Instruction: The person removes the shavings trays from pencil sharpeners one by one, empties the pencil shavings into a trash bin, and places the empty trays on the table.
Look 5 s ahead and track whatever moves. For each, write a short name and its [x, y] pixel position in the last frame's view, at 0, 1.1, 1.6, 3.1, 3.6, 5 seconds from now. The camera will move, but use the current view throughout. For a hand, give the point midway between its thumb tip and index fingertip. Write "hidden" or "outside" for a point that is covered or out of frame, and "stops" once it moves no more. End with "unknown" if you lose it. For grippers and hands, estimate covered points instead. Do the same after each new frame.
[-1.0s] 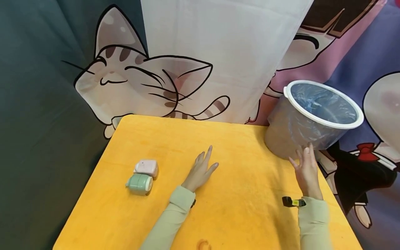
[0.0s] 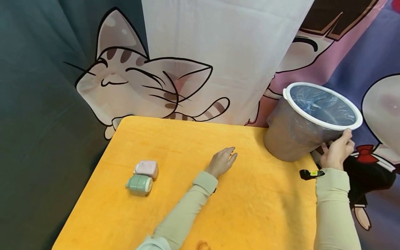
gray trash bin with white rim and plastic liner: hidden [299, 122] [270, 123] [214, 127] stops
left hand: [236, 152] [235, 153] [233, 146] [193, 149] stops

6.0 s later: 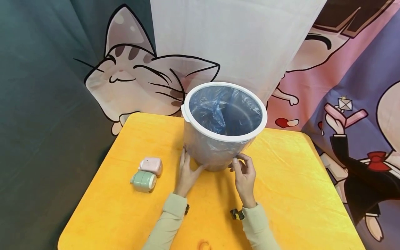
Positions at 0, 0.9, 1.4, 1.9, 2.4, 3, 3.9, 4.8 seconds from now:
left hand: [198, 156] [179, 163] [154, 169] [149, 171] [150, 174] [147, 175] [146, 174] [150, 175]
right hand: [236, 159] [214, 169] [201, 172] [186, 176] [174, 179] [166, 183] [155, 184] [154, 183]

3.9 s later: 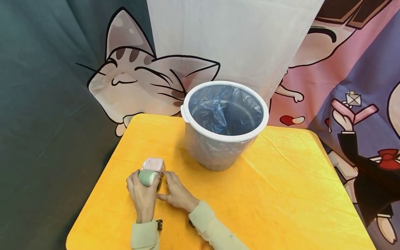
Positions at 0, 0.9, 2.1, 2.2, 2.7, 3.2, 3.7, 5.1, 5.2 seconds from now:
clear shavings tray: hidden hidden hidden hidden [162, 188] [161, 188] [163, 188] [178, 188] [180, 188]
right hand: [157, 185] [156, 184] [156, 185] [156, 185] [157, 187] [157, 189] [163, 190] [180, 191] [182, 190]

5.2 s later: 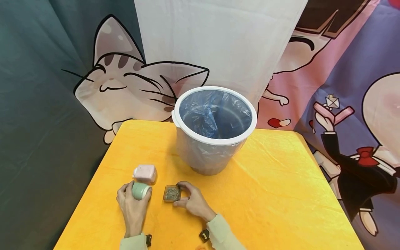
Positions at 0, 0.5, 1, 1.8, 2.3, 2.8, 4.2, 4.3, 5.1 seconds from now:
clear shavings tray: [173, 193] [185, 188] [195, 186] [208, 185] [217, 185] [222, 184] [232, 180] [233, 181] [237, 179]
left hand: [139, 187] [141, 187] [141, 187] [139, 186] [139, 181] [145, 172] [169, 129] [170, 126] [179, 119]
right hand: [175, 195] [188, 190] [198, 188] [211, 188] [220, 187] [227, 187] [237, 182] [238, 182] [243, 181]

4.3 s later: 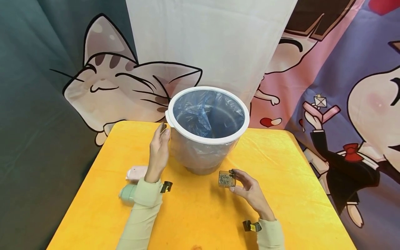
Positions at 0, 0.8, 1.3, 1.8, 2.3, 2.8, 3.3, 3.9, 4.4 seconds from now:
clear shavings tray: [227, 179] [232, 178] [236, 177] [239, 176] [245, 172] [250, 168] [254, 162] [259, 156] [260, 150]
left hand: [164, 126] [173, 119] stops
right hand: [232, 180] [237, 179] [241, 178] [245, 177] [251, 173] [258, 169] [262, 165] [267, 158] [269, 151]

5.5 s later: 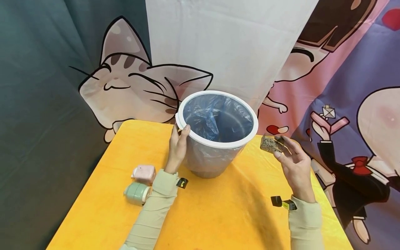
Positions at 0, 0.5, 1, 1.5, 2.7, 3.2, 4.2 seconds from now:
clear shavings tray: [271, 144] [268, 138] [261, 132] [254, 126] [240, 119] [237, 116] [229, 120]
right hand: [280, 147] [278, 139] [270, 134] [262, 127] [247, 118] [242, 116] [232, 122]

